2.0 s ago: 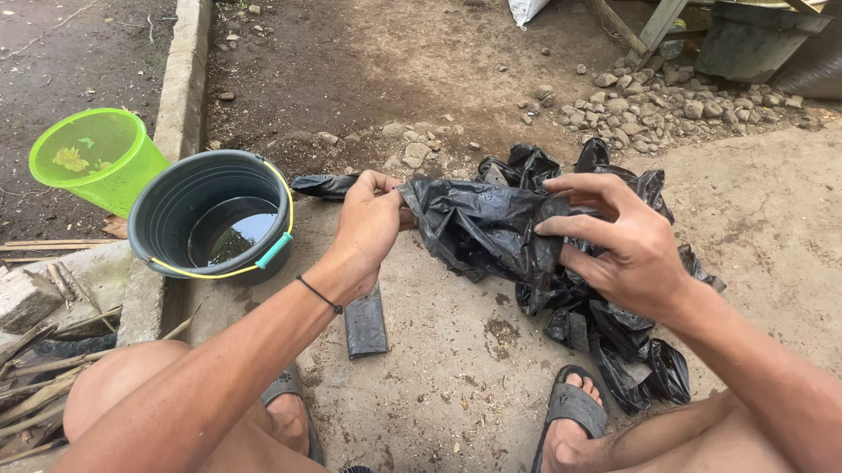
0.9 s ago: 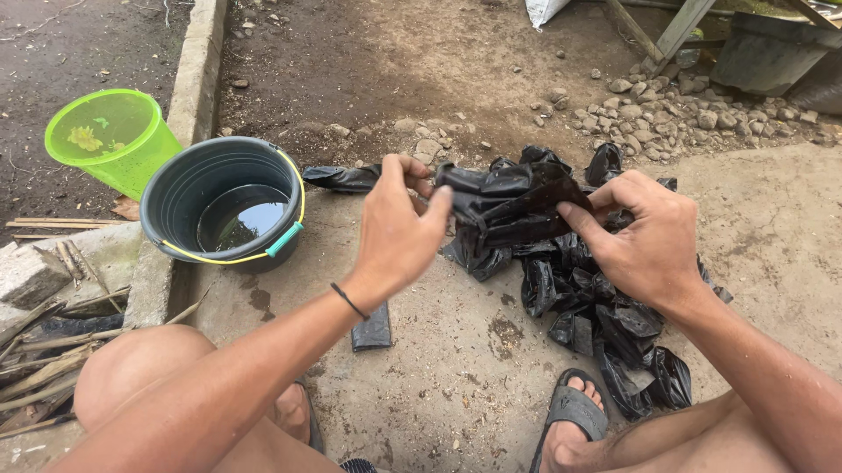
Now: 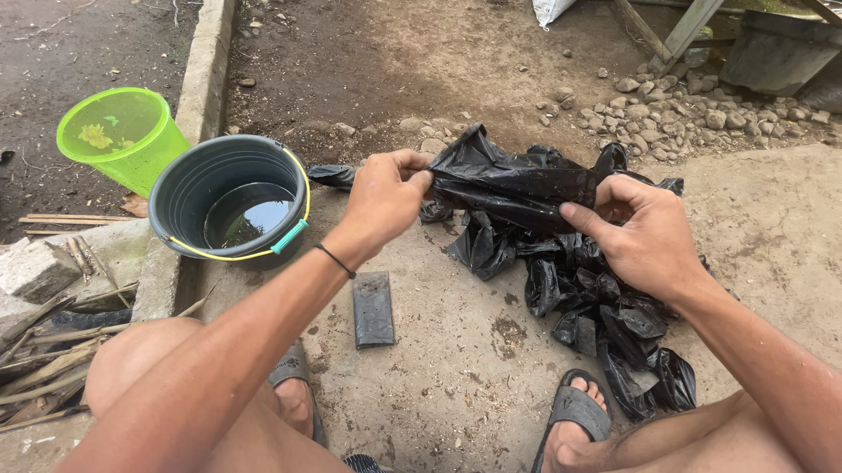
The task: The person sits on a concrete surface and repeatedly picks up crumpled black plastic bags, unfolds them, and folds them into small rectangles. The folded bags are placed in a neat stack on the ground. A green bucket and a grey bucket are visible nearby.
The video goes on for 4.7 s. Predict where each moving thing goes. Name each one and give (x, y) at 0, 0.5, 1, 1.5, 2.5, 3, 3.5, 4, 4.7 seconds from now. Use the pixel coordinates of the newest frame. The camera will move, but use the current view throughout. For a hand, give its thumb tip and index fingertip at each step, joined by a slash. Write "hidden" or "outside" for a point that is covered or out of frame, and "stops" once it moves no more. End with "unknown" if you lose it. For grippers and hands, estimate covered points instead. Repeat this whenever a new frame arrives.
black plastic bag: (510, 187) (531, 184) (511, 199) (496, 206) (532, 208) (516, 201) (534, 198) (504, 212) (495, 262)
left hand: (426, 173)/(432, 169) (450, 200)/(447, 179) (451, 190)/(442, 181) (446, 177)/(442, 181) (459, 197)/(457, 199) (446, 201)/(437, 193) (450, 176)/(457, 198) (431, 202)/(422, 201) (490, 238)/(480, 217)
right hand: (568, 213)/(590, 226) (603, 186)/(601, 199) (586, 216)/(585, 209) (584, 226)/(582, 224) (621, 190)/(627, 185) (610, 205)/(614, 206) (633, 192)/(640, 192) (595, 207)/(600, 204) (536, 252)/(551, 206)

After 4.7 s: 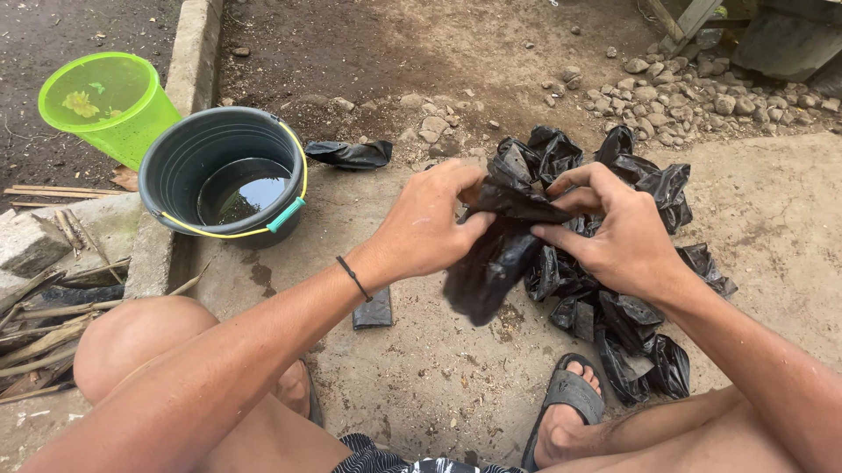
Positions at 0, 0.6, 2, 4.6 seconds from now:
black plastic bag: (497, 243) (482, 178) (450, 180) (155, 406)
left hand: (493, 218)/(484, 196) (438, 123)/(443, 114) (387, 95)/(386, 111) (105, 392)/(102, 385)
right hand: (540, 234)/(558, 187) (559, 188)/(562, 181) (522, 226)/(527, 187) unknown

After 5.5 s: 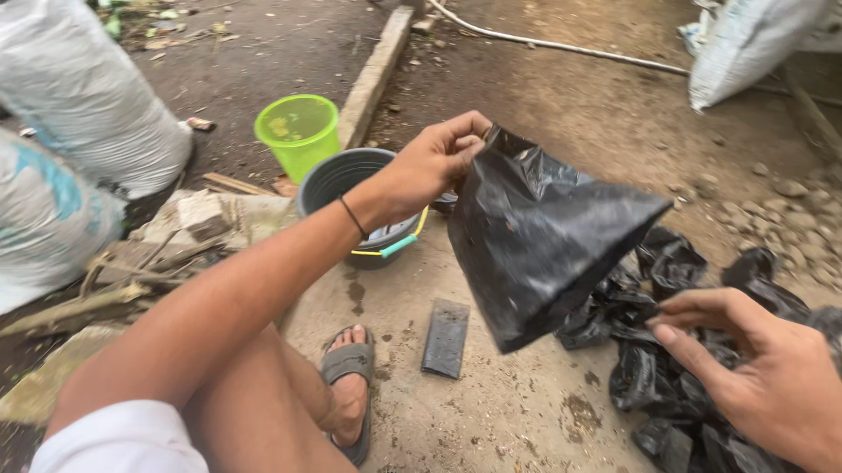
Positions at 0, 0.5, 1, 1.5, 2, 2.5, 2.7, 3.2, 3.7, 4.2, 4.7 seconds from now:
black plastic bag: (542, 236) (602, 270) (604, 257) (588, 223) (638, 255) (722, 304) (704, 303) (677, 270) (667, 289) (613, 350) (586, 287)
left hand: (484, 158)/(497, 146) (533, 209)/(542, 199) (527, 199)/(539, 193) (515, 172)/(520, 180) (539, 194)/(533, 188) (599, 289)/(603, 267) (595, 268)/(601, 256) (588, 230)/(591, 217) (584, 229)/(597, 216) (616, 310)/(635, 295) (575, 211)/(581, 196)
right hand: (669, 329)/(670, 306) (685, 301)/(672, 313) (708, 277)/(696, 289) (636, 315)/(645, 288) (724, 292)/(717, 289) (825, 287)/(790, 284) (821, 288)/(795, 293) (777, 311)/(772, 280) (771, 296)/(758, 299) (622, 336)/(634, 304) (631, 357)/(635, 353)

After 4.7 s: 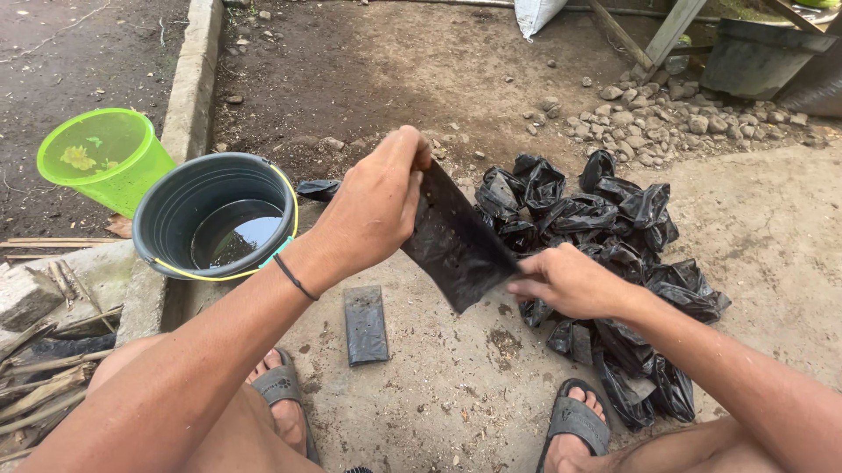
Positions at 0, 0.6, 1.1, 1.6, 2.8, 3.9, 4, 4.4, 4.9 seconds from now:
black plastic bag: (454, 239) (457, 256) (454, 266) (393, 225) (353, 203) (336, 231) (346, 254) (365, 330) (366, 327)
left hand: (415, 171)/(415, 155) (442, 200)/(429, 189) (457, 196)/(447, 197) (383, 152)/(373, 150) (317, 136)/(309, 133) unknown
right hand: (513, 286)/(516, 281) (477, 239)/(475, 225) (468, 256)/(455, 240) (445, 296)/(448, 293) (441, 259)/(442, 250) (394, 282)/(389, 280) (384, 307)/(379, 308) (393, 368)/(399, 371) (421, 338)/(429, 343)

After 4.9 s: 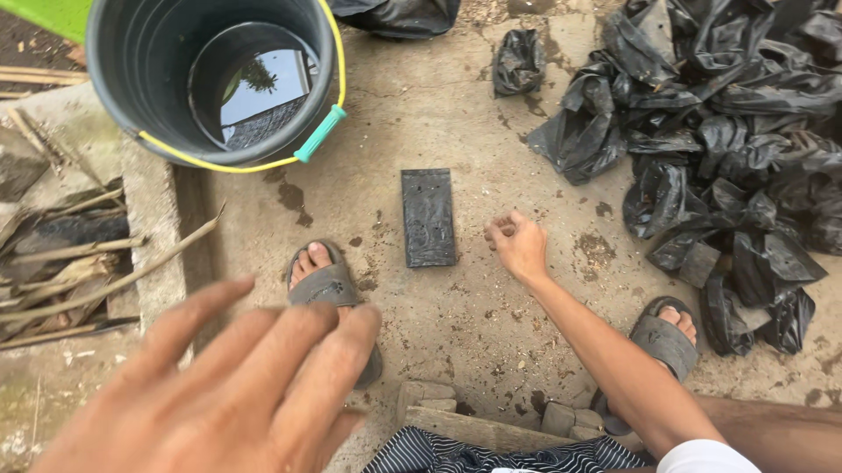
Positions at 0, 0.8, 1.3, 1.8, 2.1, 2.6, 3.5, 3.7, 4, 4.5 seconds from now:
crumpled black plastic bag: (518, 62) (522, 51) (637, 82) hidden hidden outside hidden hidden hidden hidden
left hand: (354, 417)/(352, 317) (362, 381)/(372, 350) (477, 246)/(506, 159) (696, 232)/(739, 140) (747, 230)/(710, 137) (636, 140)/(608, 117) (739, 125)/(699, 100) (726, 77)/(691, 54) (773, 48)/(721, 43) (769, 88)/(710, 88)
right hand: (489, 225)/(495, 230) (505, 73)/(517, 66) (612, 97)/(617, 55) outside outside (833, 170)/outside outside (840, 249)/outside outside (807, 271)/outside

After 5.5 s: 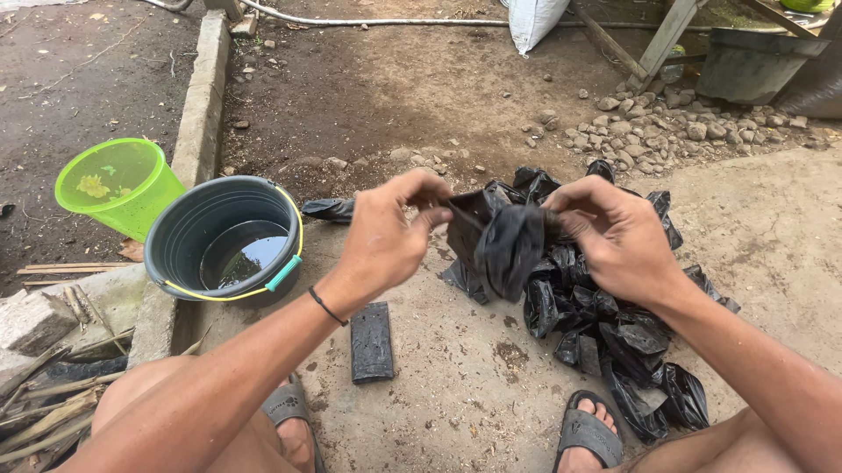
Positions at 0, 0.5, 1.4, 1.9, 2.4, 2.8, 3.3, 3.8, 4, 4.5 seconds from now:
crumpled black plastic bag: (500, 239) (481, 262) (465, 238) (461, 246) (455, 210) (440, 183) (451, 194) (489, 223) (500, 220) (504, 214)
left hand: (449, 211)/(452, 196) (440, 218)/(442, 200) (408, 189)/(409, 177) (422, 201)/(423, 190) (385, 172)/(376, 159) (372, 171)/(366, 167) (379, 182)/(374, 178) (408, 227)/(407, 213) (420, 253)/(426, 222) (426, 228)/(415, 227)
right hand: (558, 220)/(552, 210) (548, 246)/(527, 233) (536, 261)/(530, 237) (515, 276)/(506, 255) (557, 222)/(552, 212) (530, 223)/(531, 206) (529, 224)/(526, 221) (554, 200)/(543, 205) (576, 184)/(561, 192) (550, 226)/(539, 219)

